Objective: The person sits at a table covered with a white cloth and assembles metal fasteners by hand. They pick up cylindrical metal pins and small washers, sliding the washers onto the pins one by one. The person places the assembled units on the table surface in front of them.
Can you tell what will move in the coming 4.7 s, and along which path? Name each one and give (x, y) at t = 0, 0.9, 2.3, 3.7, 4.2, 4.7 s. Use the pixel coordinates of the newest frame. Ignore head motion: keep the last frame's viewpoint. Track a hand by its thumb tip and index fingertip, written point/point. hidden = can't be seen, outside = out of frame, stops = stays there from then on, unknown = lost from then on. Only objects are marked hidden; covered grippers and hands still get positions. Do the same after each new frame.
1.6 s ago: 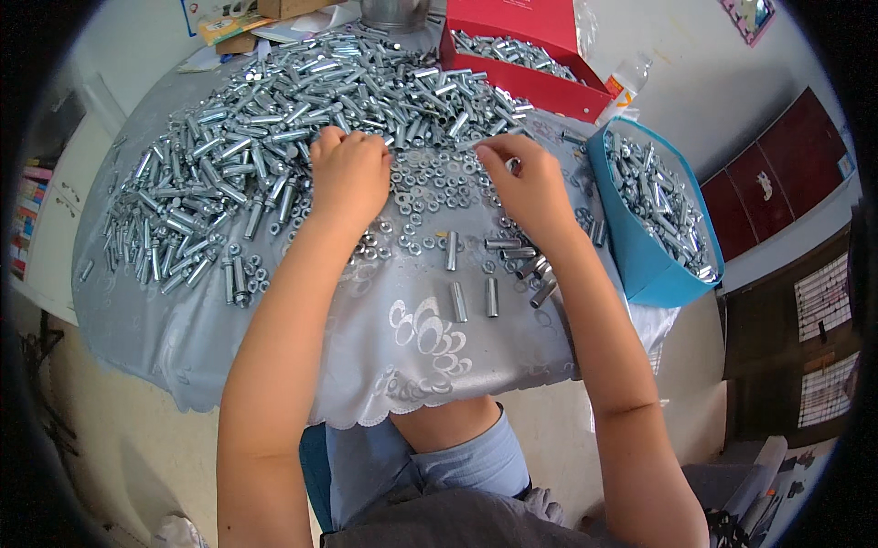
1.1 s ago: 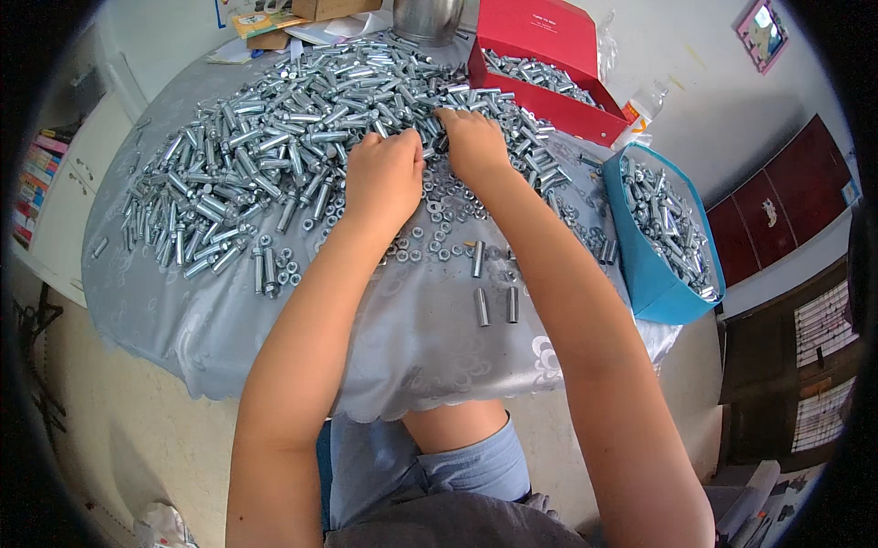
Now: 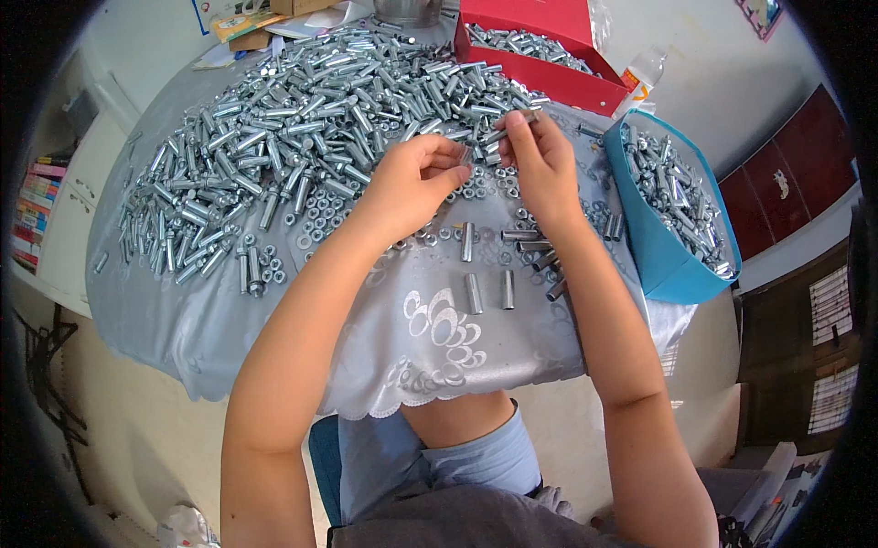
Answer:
silver sleeved anchor bolt: (517, 121) (480, 140) (426, 141) (452, 172) stops
small flat metal washer: hidden hidden (483, 234) (471, 164) stops
left hand: (467, 172)/(459, 157) (475, 170)/(462, 146) (433, 112)/(413, 158) (462, 150)/(462, 171) (459, 147)/(455, 169) (472, 139)/(456, 173)
right hand: (510, 117)/(496, 128) (481, 136)/(469, 128) (495, 243)/(494, 225) (481, 171)/(477, 157) stops

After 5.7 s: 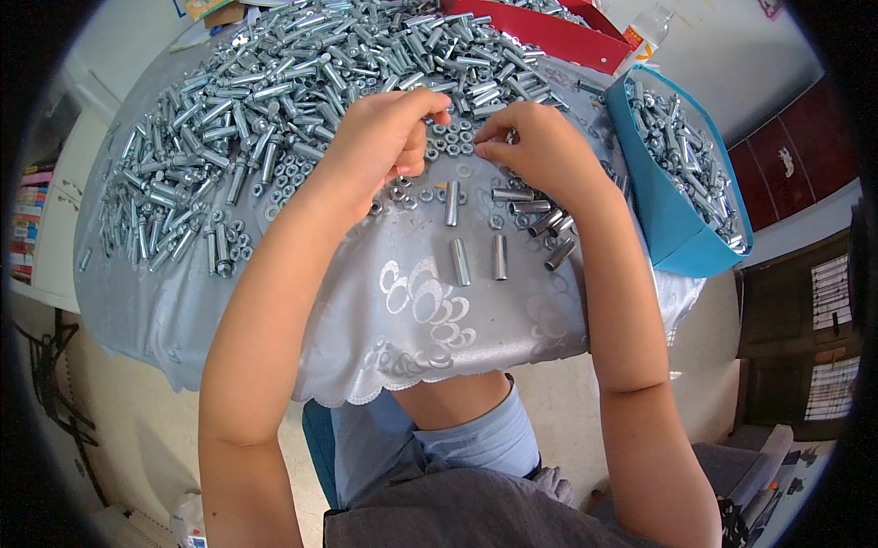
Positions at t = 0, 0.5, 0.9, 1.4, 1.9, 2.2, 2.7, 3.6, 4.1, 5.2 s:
silver hex nut: hidden hidden hidden hidden hidden hidden (467, 101) (454, 103) (443, 110) (439, 112)
small metal spring washer: (476, 144) (476, 141) (467, 110) (452, 105) (449, 106) (442, 117) hidden hidden hidden hidden
left hand: (444, 98)/(436, 123) (442, 103)/(436, 129) (449, 105)/(441, 132) (445, 104)/(444, 134) (441, 95)/(437, 130) (445, 88)/(437, 133) (435, 85)/(431, 121) (447, 99)/(437, 135) (431, 99)/(426, 127) (424, 81)/(425, 107)
right hand: (487, 152)/(489, 140) (485, 147)/(488, 136) (477, 117)/(480, 120) (461, 106)/(453, 108) (458, 107)/(456, 104) (450, 116)/(448, 114) (468, 109)/(467, 105) (462, 113)/(464, 95) (452, 119)/(450, 95) (442, 117)/(447, 118)

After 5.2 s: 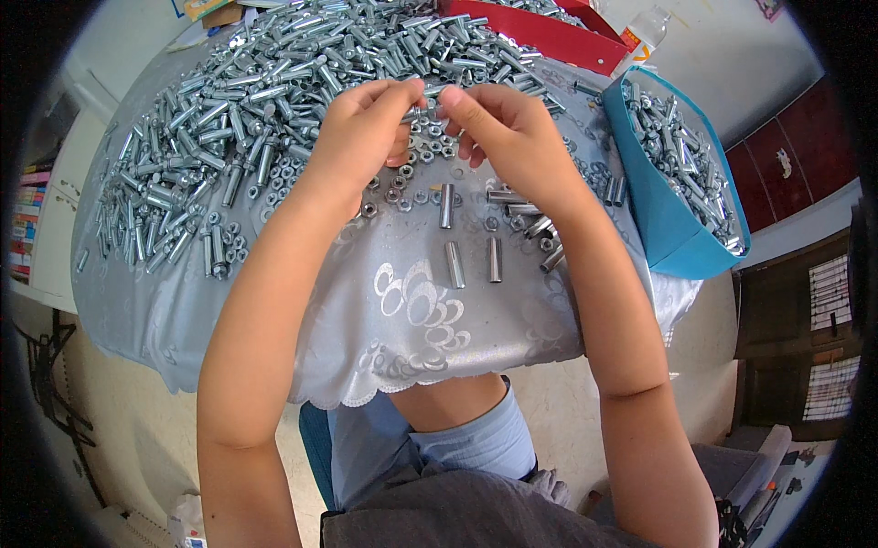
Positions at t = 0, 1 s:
right hand: (437, 119)/(443, 119) (440, 139)/(448, 116)

